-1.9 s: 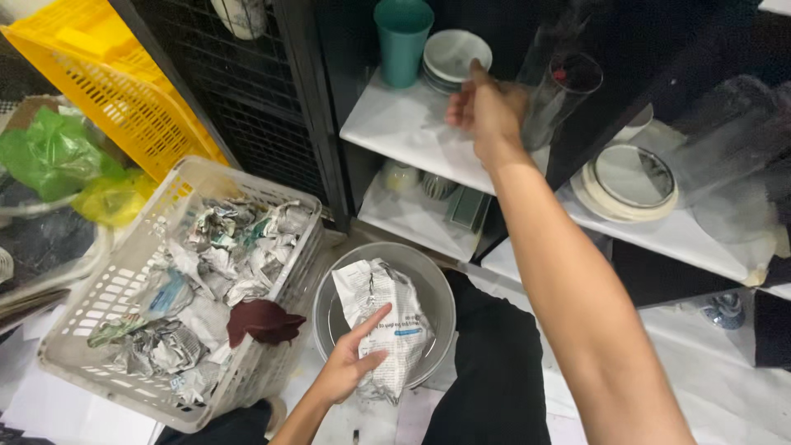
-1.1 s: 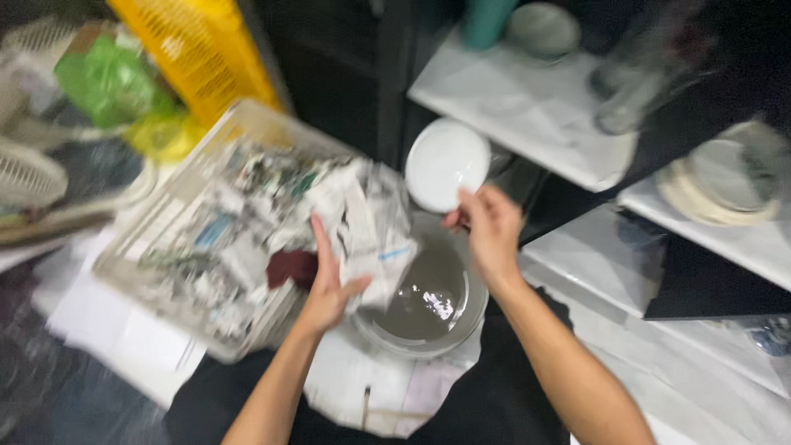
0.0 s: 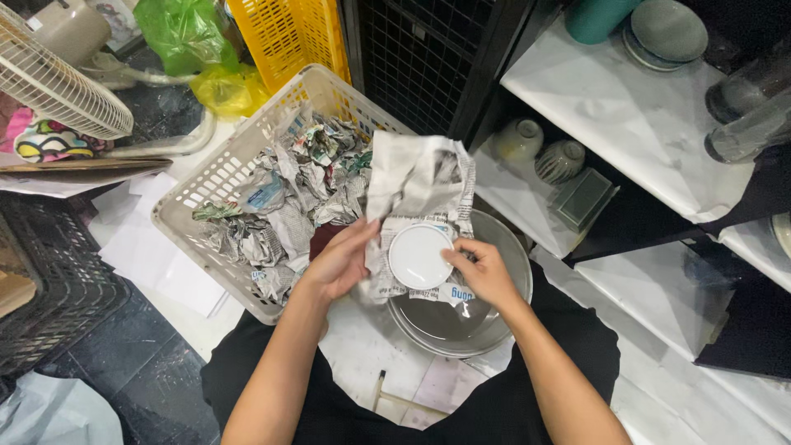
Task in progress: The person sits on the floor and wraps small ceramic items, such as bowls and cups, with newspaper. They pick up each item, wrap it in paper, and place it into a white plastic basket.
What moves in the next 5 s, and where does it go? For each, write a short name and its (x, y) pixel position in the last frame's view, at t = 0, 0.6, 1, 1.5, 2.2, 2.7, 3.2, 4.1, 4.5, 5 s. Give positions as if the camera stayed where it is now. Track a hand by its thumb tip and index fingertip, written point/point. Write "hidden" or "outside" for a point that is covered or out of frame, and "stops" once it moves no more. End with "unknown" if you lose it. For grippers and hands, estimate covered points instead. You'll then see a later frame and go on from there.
small white saucer: (420, 256) (430, 244) (413, 261) (396, 239) (415, 251) (413, 255) (416, 255) hidden hidden hidden
newspaper sheet with blue lettering: (419, 208) (421, 210) (408, 221) (386, 200) (403, 218) (397, 227) (404, 233) (402, 263) (418, 248) (424, 245)
left hand: (369, 226)/(387, 216) (387, 262)/(398, 227) (412, 265)/(423, 254) (397, 246)/(412, 238) (412, 270)/(419, 246) (405, 267)/(396, 228) (414, 271)/(402, 234) (393, 261)/(406, 254) (365, 222)/(404, 218) (390, 238)/(403, 221)
right hand: (445, 253)/(447, 260) (453, 245)/(451, 252) (436, 259)/(436, 263) (442, 266)/(437, 235) (429, 262)/(428, 237) (428, 276)/(440, 227) (432, 270)/(435, 228) (415, 295)/(415, 260) (433, 263)/(432, 240) (439, 255)/(438, 235)

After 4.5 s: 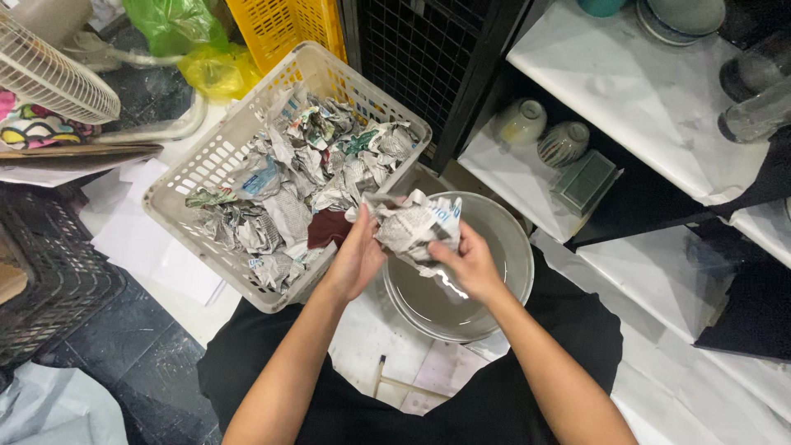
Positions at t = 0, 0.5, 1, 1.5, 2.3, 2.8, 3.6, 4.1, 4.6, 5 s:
newspaper sheet with blue lettering: (418, 231) (423, 229) (419, 241) (425, 254) (418, 259) (415, 252) (335, 197) (328, 173) (356, 126) (361, 146)
left hand: (362, 205)/(403, 201) (388, 221)/(401, 204) (413, 244)/(414, 215) (426, 259)/(437, 234) (431, 259)/(422, 237) (420, 240)/(406, 214) (326, 175)/(325, 169) (297, 162)/(324, 157) (304, 168)/(310, 162) (346, 192)/(341, 177)
right hand: (432, 247)/(431, 223) (439, 238)/(438, 218) (432, 242)/(429, 224) (445, 240)/(439, 224) (435, 239)/(432, 238) (429, 239)/(425, 232) (324, 232)/(321, 187) (343, 170)/(306, 165) (345, 131)/(337, 128) (332, 158)/(339, 133)

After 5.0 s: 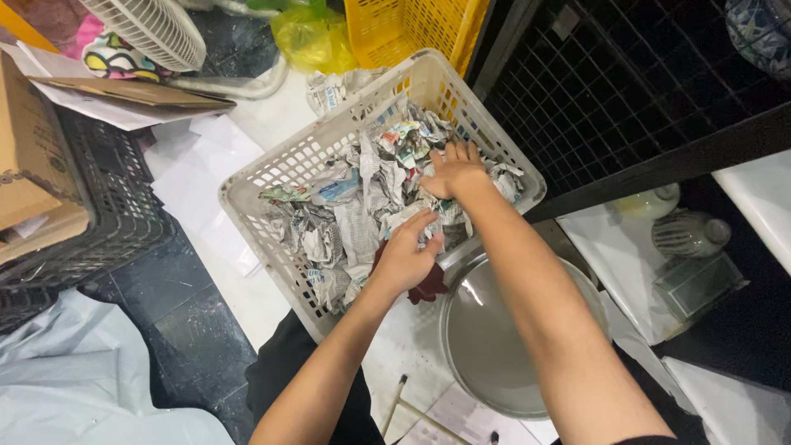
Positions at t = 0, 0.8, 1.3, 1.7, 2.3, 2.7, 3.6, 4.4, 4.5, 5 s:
crumpled newspaper sheet with colorful print: (405, 140) (401, 157) (440, 226) (476, 263) (529, 317) (529, 325) (536, 320) (492, 334) (484, 321) (504, 326)
long newspaper strip with blue headline: hidden (364, 152) (297, 142) stops
left hand: (440, 237)/(437, 215) (427, 229)/(400, 200) (428, 237)/(410, 221) (452, 266)/(437, 246) (501, 321)/(508, 292) (509, 329)/(509, 308) (491, 332)/(475, 308) (489, 350)/(494, 323) (483, 334)/(487, 317) (495, 331)/(496, 319)
right hand: (423, 179)/(435, 150) (394, 159)/(406, 152) (455, 228)/(465, 217) (469, 301)/(484, 267) (576, 350)/(562, 334) (546, 356)/(596, 324) (577, 346)/(594, 318) (530, 347)/(535, 319) (535, 339)/(545, 307) (530, 340)/(550, 299)

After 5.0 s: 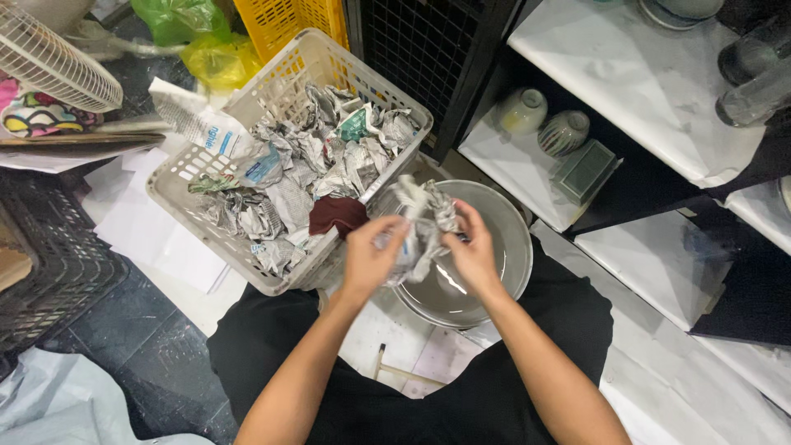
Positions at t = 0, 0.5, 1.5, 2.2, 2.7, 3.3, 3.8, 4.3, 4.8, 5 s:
crumpled newspaper sheet with colorful print: (418, 230) (414, 226) (444, 206) (434, 218) (538, 238) (725, 293) (684, 281) (673, 278) (676, 277) (635, 280)
small white saucer with dark rim: hidden hidden hidden hidden outside outside outside outside outside (706, 246)
left hand: (403, 228)/(402, 219) (367, 209)/(368, 204) (393, 238)/(385, 239) (406, 241)/(401, 219) (514, 267)/(514, 247) (675, 311)/(696, 287) (637, 304)/(666, 268) (631, 306)/(659, 269) (642, 307)/(660, 248) (615, 296)/(589, 209)
right hand: (442, 235)/(449, 199) (490, 212)/(481, 199) (491, 211)/(497, 194) (450, 236)/(467, 191) (553, 255)/(572, 232) outside outside outside outside (760, 263)/(739, 265)

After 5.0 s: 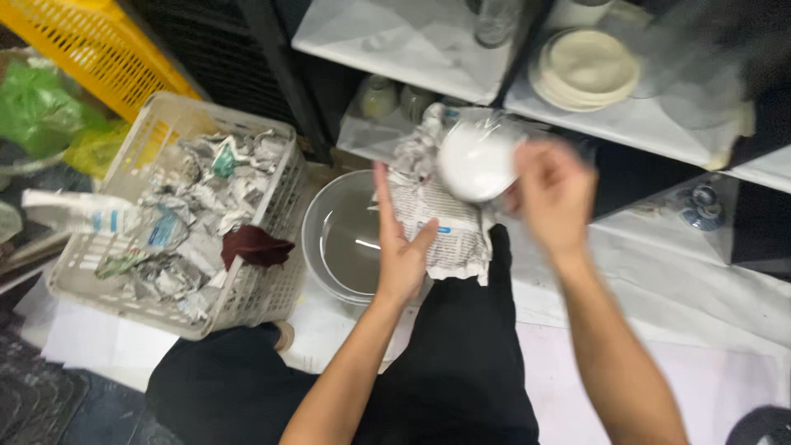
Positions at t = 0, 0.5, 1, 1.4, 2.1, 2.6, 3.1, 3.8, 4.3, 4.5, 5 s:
crumpled newspaper sheet with colorful print: (442, 208) (343, 223) (319, 237) (322, 246) (316, 259) (295, 257) (304, 255) (329, 241) (326, 269) (330, 274) (325, 282)
small white saucer with dark rim: (480, 158) (353, 233) (327, 251) (321, 260) (323, 269) (312, 269) hidden hidden hidden hidden hidden
left hand: (436, 227)/(381, 166) (305, 282)/(280, 230) (309, 267)/(259, 263) (311, 264)/(320, 257) (320, 272)/(317, 259) (307, 272)/(304, 257) (323, 279)/(313, 258) (316, 276)/(303, 245) (326, 285)/(324, 269) (325, 287)/(324, 272) (319, 283)/(325, 273)
right hand: (522, 155)/(516, 163) (371, 230)/(375, 229) (341, 247)/(345, 246) (337, 257)/(340, 254) (340, 264)/(341, 256) (349, 295)/(330, 272) (339, 273)/(337, 262) (348, 266)/(345, 243) (341, 282)/(338, 264) (346, 280)/(342, 269) (333, 299)/(324, 259)

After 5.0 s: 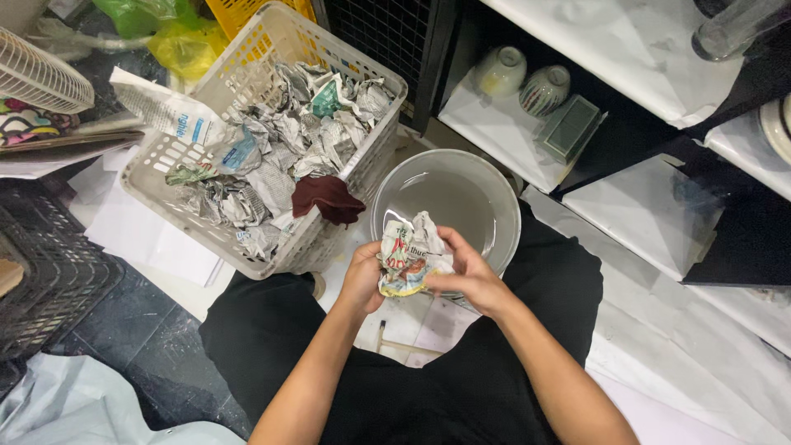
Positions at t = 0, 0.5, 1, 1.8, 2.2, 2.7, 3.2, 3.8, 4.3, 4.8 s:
crumpled newspaper sheet with colorful print: (412, 256) (421, 245) (428, 260) (442, 270) (405, 251) (337, 208) (313, 165) (334, 58) (351, 73) hidden
left hand: (397, 253)/(407, 245) (388, 243)/(412, 233) (416, 253)/(420, 233) (462, 304)/(452, 243) (400, 235)/(412, 216) (340, 191)/(346, 177) (306, 141)/(314, 139) (324, 132)/(295, 101) (338, 146)/(327, 121) (334, 153)/(326, 132)
right hand: (427, 280)/(423, 234) (424, 269)/(429, 258) (444, 238)/(432, 245) (455, 227)/(441, 236) (419, 247)/(417, 217) (343, 241)/(335, 198) (322, 172)/(313, 158) (327, 66)/(332, 44) (329, 80)/(339, 69) (292, 103)/(292, 98)

